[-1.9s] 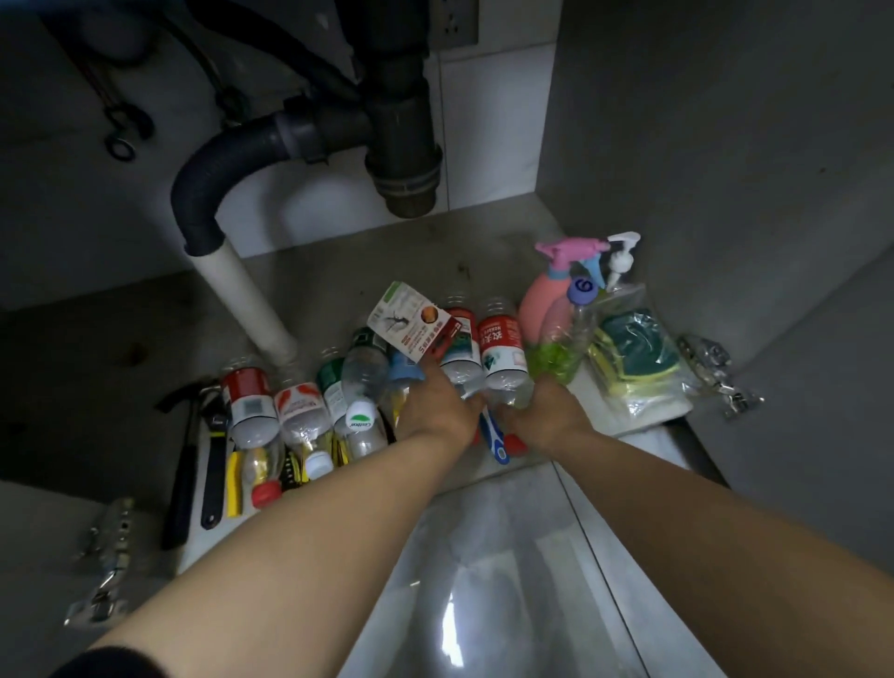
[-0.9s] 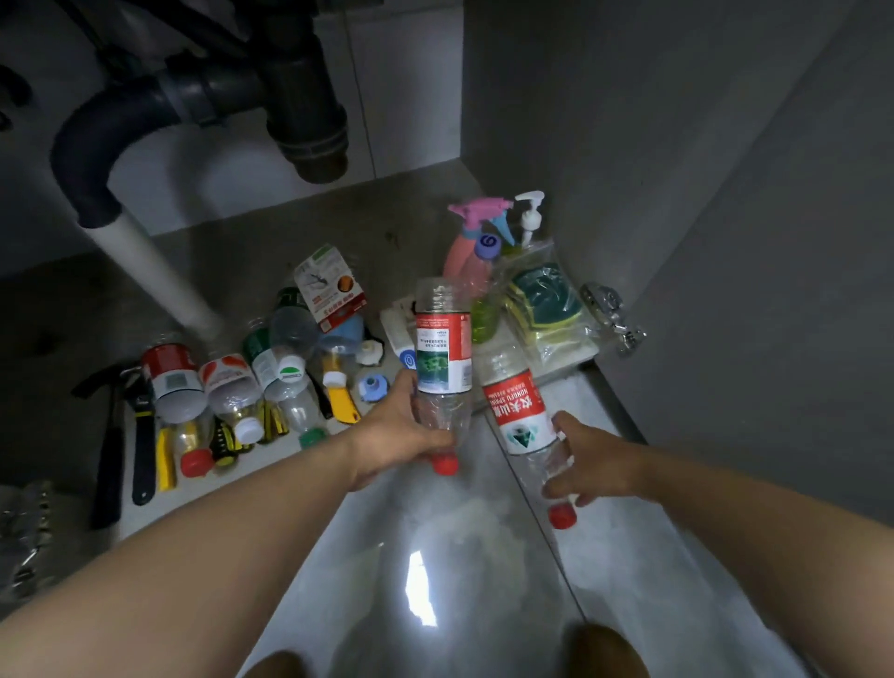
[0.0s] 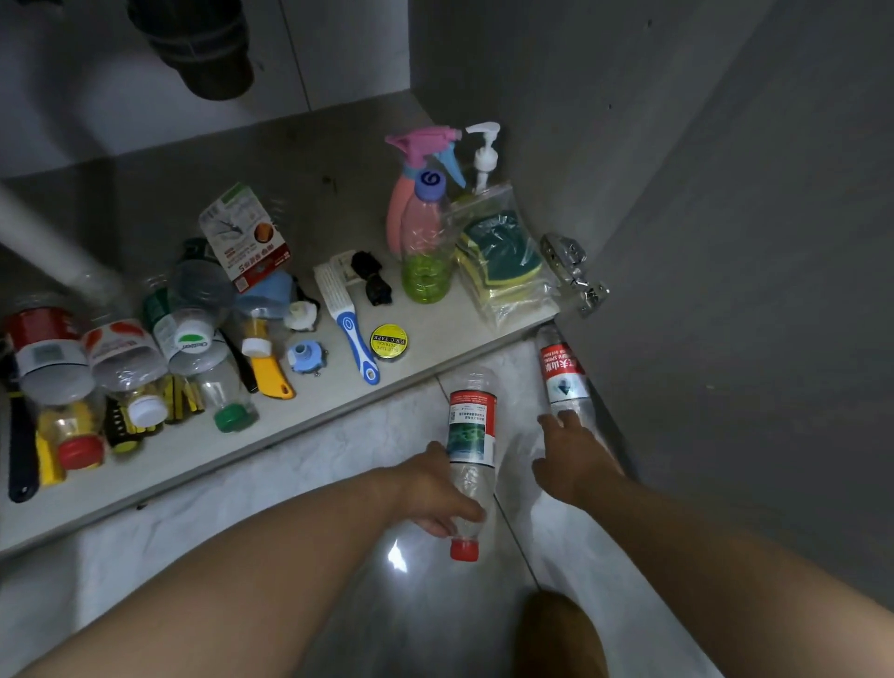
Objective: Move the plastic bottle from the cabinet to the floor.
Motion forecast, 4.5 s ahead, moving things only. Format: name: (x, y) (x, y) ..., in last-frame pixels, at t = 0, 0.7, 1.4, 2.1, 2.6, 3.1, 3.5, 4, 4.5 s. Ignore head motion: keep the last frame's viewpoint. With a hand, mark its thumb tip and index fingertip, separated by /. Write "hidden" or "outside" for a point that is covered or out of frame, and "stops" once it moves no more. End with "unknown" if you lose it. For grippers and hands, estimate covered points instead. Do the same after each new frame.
red-label clear bottle with red cap: (471, 459) (530, 397) (544, 374) stops
red-label clear bottle with red cap: (567, 387) (563, 373) (571, 369) stops
dark-green-label clear bottle with white cap: (197, 291) (197, 291) (197, 291) (197, 291) (184, 228) (191, 216) (130, 208) (360, 279) (411, 343)
blue-label clear bottle: (263, 295) (263, 295) (263, 295) (263, 295) (282, 252) (288, 236) (326, 246) (493, 421) (522, 418)
left hand: (487, 520)/(465, 467) (476, 462)/(474, 437) (376, 396)/(396, 389) (192, 276)/(158, 235) (242, 287)/(243, 265) (220, 263)/(230, 244) (129, 260)/(147, 219) (307, 312)/(286, 271) (372, 378)/(360, 332)
right hand: (536, 462)/(541, 417) (525, 433)/(556, 384) (478, 402)/(484, 405) (253, 285)/(301, 259) (241, 278)/(279, 229) (272, 273)/(272, 230) (326, 286)/(318, 226) (521, 488)/(508, 413) (547, 481)/(520, 418)

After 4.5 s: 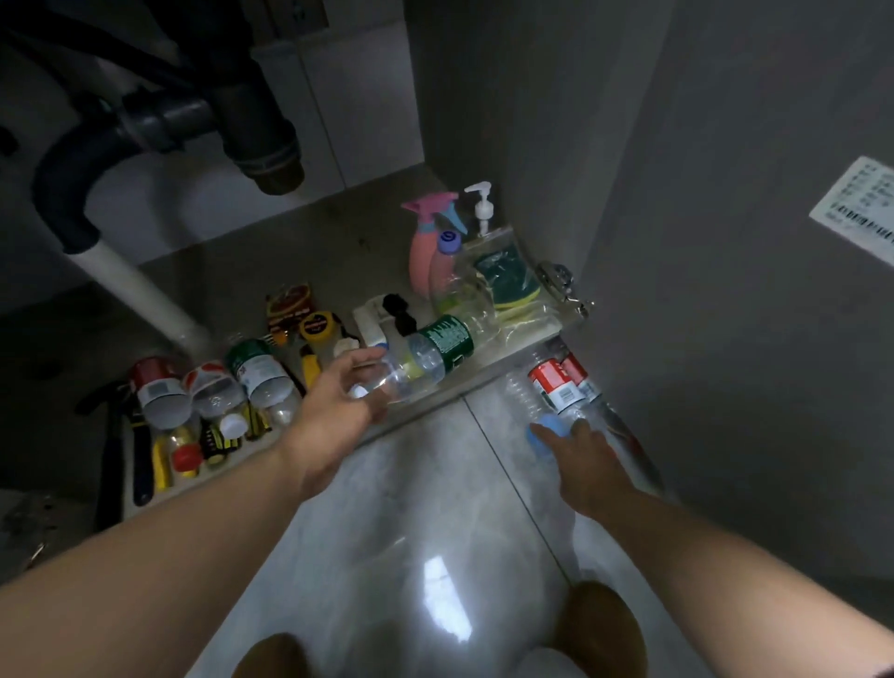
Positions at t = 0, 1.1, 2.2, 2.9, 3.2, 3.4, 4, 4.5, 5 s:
dark-green-label clear bottle with white cap: (427, 354) (489, 442) hidden hidden hidden hidden (450, 433) stops
green-and-white-label bottle with green cap: (267, 383) (267, 383) (267, 383) (260, 368) (293, 381) (357, 432) (478, 467) (479, 466) (433, 455)
white-and-orange-label clear bottle: (215, 390) (215, 390) (215, 390) (218, 375) (219, 357) (274, 348) (414, 459) (433, 481) (504, 439)
left hand: (398, 382)/(387, 348) (393, 447)/(402, 443) (216, 387)/(174, 378) (239, 389)/(198, 387) (226, 371)/(207, 373) (265, 378)/(240, 344) (374, 510)/(391, 461) (413, 530)/(413, 485) (479, 480)/(468, 448)
right hand: (564, 478)/(535, 422) (489, 473)/(515, 440) (258, 411)/(280, 360) (264, 401)/(293, 366) (307, 416)/(322, 372) (380, 472)/(383, 424) (472, 494)/(489, 447) (479, 449)/(489, 456) (487, 443)/(510, 431)

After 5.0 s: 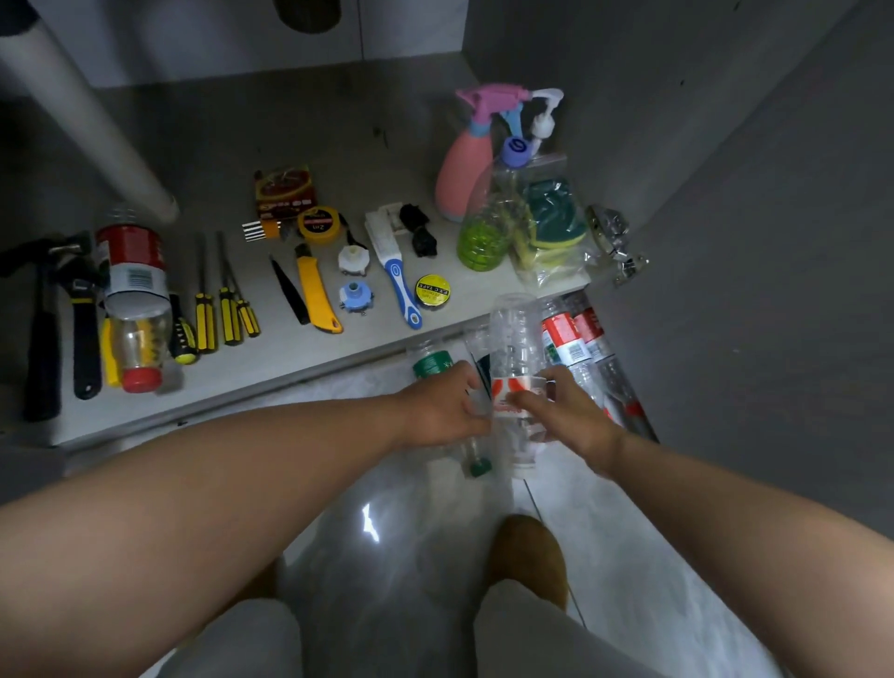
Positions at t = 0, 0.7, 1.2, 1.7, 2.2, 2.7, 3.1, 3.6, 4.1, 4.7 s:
green-and-white-label bottle with green cap: (448, 394) (458, 397) (469, 395) (463, 399) (451, 406) stops
white-and-orange-label clear bottle: (517, 387) (570, 361) (567, 373) hidden hidden hidden hidden hidden hidden hidden
red-label clear bottle with red cap: (136, 299) (136, 299) (136, 299) (136, 299) (135, 272) (227, 266) (377, 240) (388, 238) (388, 237) (415, 360)
red and yellow battery card with white back: (285, 192) (285, 192) (285, 192) (285, 192) (285, 192) (285, 192) (285, 192) (293, 188) (284, 171) (315, 214)
left hand: (498, 428)/(485, 392) (465, 442)/(467, 382) (464, 442)/(470, 384) (444, 405)/(461, 375) (178, 296)/(92, 239) (233, 270)/(198, 248) (291, 228)/(305, 222) (294, 233)/(290, 163) (257, 190)/(264, 178) (259, 209)/(270, 192)
right hand: (507, 390)/(526, 381) (558, 375)/(592, 351) (562, 394)/(584, 346) (504, 359)/(495, 334) (340, 341)/(335, 339) (250, 305)/(297, 271) (351, 255)/(379, 234) (366, 260)/(385, 237) (372, 266)/(385, 237) (432, 409)/(425, 377)

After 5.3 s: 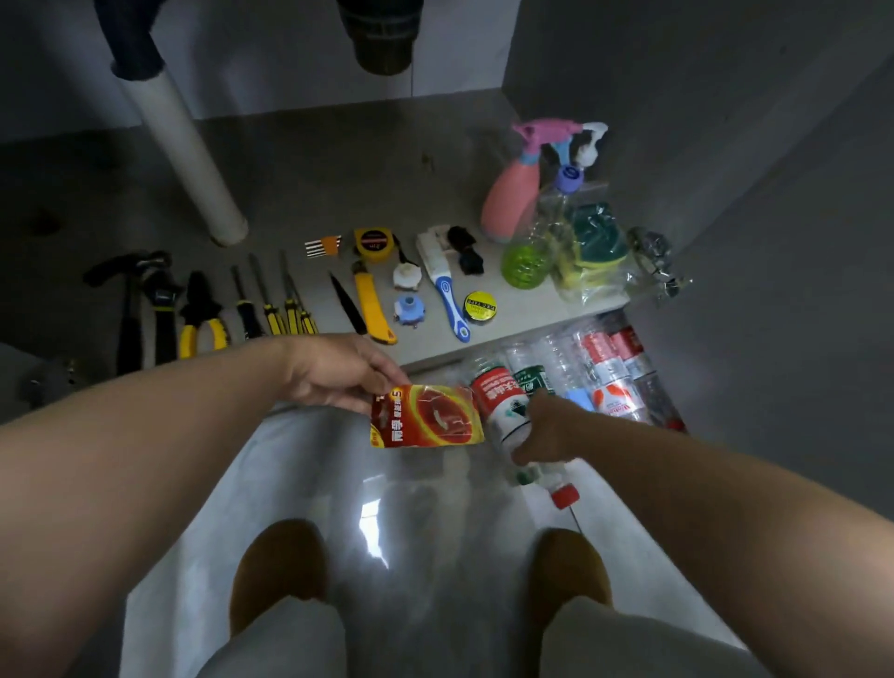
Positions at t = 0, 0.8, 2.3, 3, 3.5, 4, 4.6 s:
dark-green-label clear bottle with white cap: (534, 382) (534, 382) (534, 382) (534, 382) (534, 382) (598, 474) (564, 397)
green-and-white-label bottle with green cap: (500, 417) (500, 417) (480, 429) (497, 418) (524, 406) stops
white-and-orange-label clear bottle: (617, 400) hidden (637, 454) (622, 392) (614, 385) (628, 396) (628, 396)
red-label clear bottle with red cap: (513, 424) (569, 402) (562, 387) stops
red and yellow battery card with white back: (426, 417) (469, 432) (576, 361) stops
left hand: (387, 387)/(408, 389) (436, 435)/(447, 428) (493, 443)/(485, 404) (507, 430)/(501, 394) (537, 438)/(519, 401) (526, 442)/(515, 398) (516, 442)/(513, 412)
right hand: (512, 460)/(524, 412) (574, 427)/(589, 375) (615, 436)/(632, 385) (615, 369)/(616, 342) (613, 398)/(624, 347) (568, 451)/(581, 432) (536, 395)/(565, 371)

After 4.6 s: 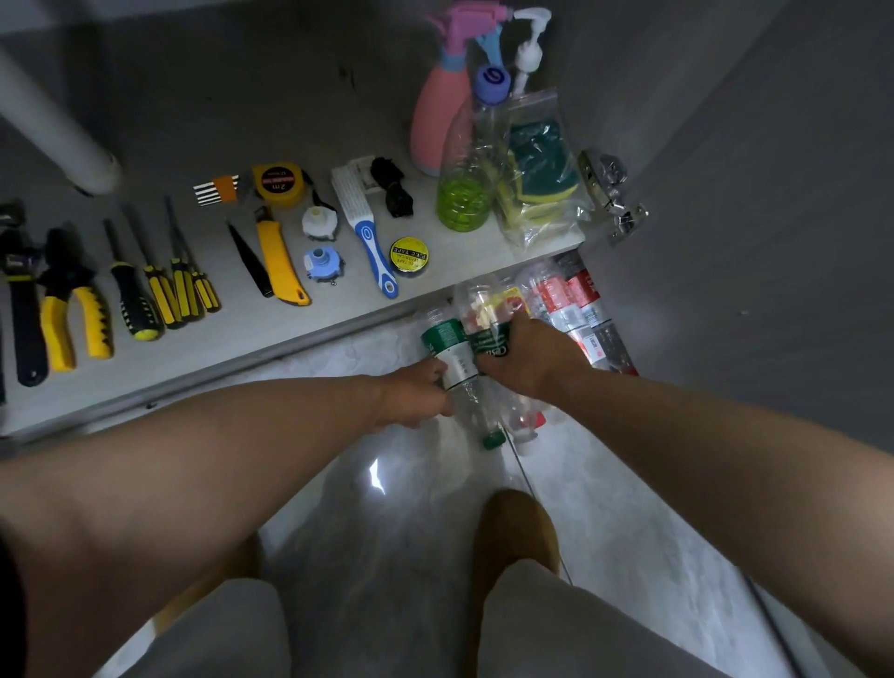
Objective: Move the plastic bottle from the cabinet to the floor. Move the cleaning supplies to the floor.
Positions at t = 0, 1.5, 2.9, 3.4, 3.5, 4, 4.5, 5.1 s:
dark-green-label clear bottle with white cap: (497, 358) (494, 419) (461, 372) stops
green-and-white-label bottle with green cap: (462, 375) (444, 381) (428, 400) (409, 402) stops
purple-capped bottle of green liquid: (472, 154) (472, 154) (472, 154) (471, 162) (465, 165) (438, 188) (614, 425) (635, 439)
left hand: (454, 407)/(454, 373) (429, 408)/(429, 366) (415, 376)/(431, 352) (415, 258)/(407, 212) (441, 243)/(400, 156) (467, 235)/(429, 183) (549, 422)/(554, 363) (543, 429)/(549, 398)
right hand: (474, 355)/(510, 324) (469, 378)/(502, 308) (477, 324)/(466, 300) (473, 117)/(489, 73) (471, 117)/(484, 81) (490, 93)/(477, 132) (637, 387)/(666, 406) (668, 436)/(671, 421)

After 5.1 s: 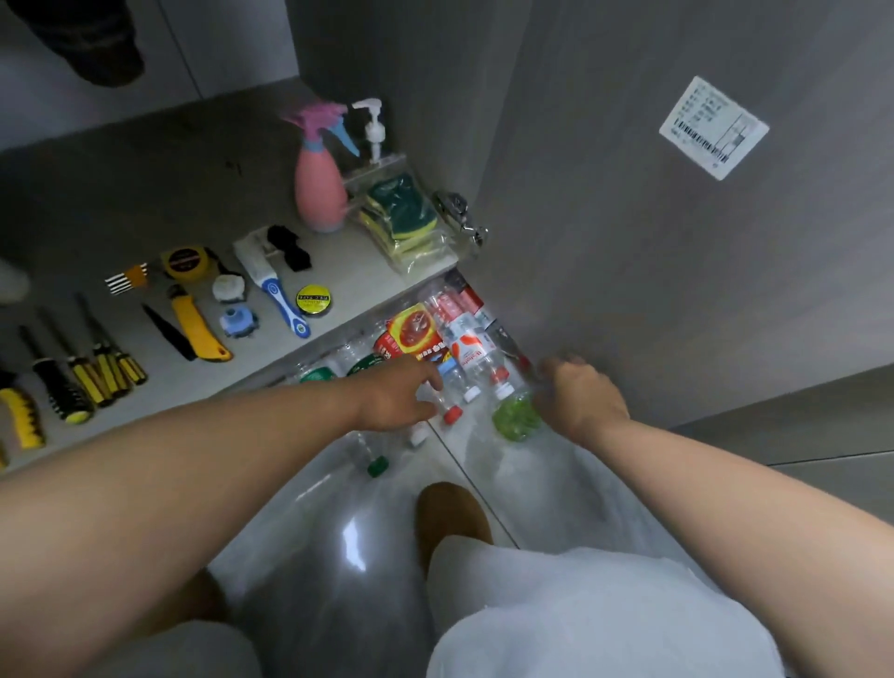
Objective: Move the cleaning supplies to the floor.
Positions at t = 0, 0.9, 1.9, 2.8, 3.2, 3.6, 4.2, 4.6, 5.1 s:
clear bag of green and yellow sponges: (400, 218) (399, 212) (265, 222) (450, 371) (498, 468) (478, 456) (478, 447) stops
left hand: (441, 407)/(445, 385) (336, 288)/(347, 284) (271, 173)/(266, 193) (489, 356)/(482, 355) (402, 401)/(393, 404) (392, 440)/(390, 426) (306, 324)/(307, 317) (232, 279)/(243, 276) (252, 240)/(256, 229)
right hand: (541, 391)/(545, 380) (395, 258)/(425, 196) (289, 226)/(323, 207) (457, 387)/(437, 372) (491, 471)/(481, 480) (477, 447)/(472, 458) (399, 353)/(407, 366) (320, 166)/(320, 103) (322, 102)/(335, 44)

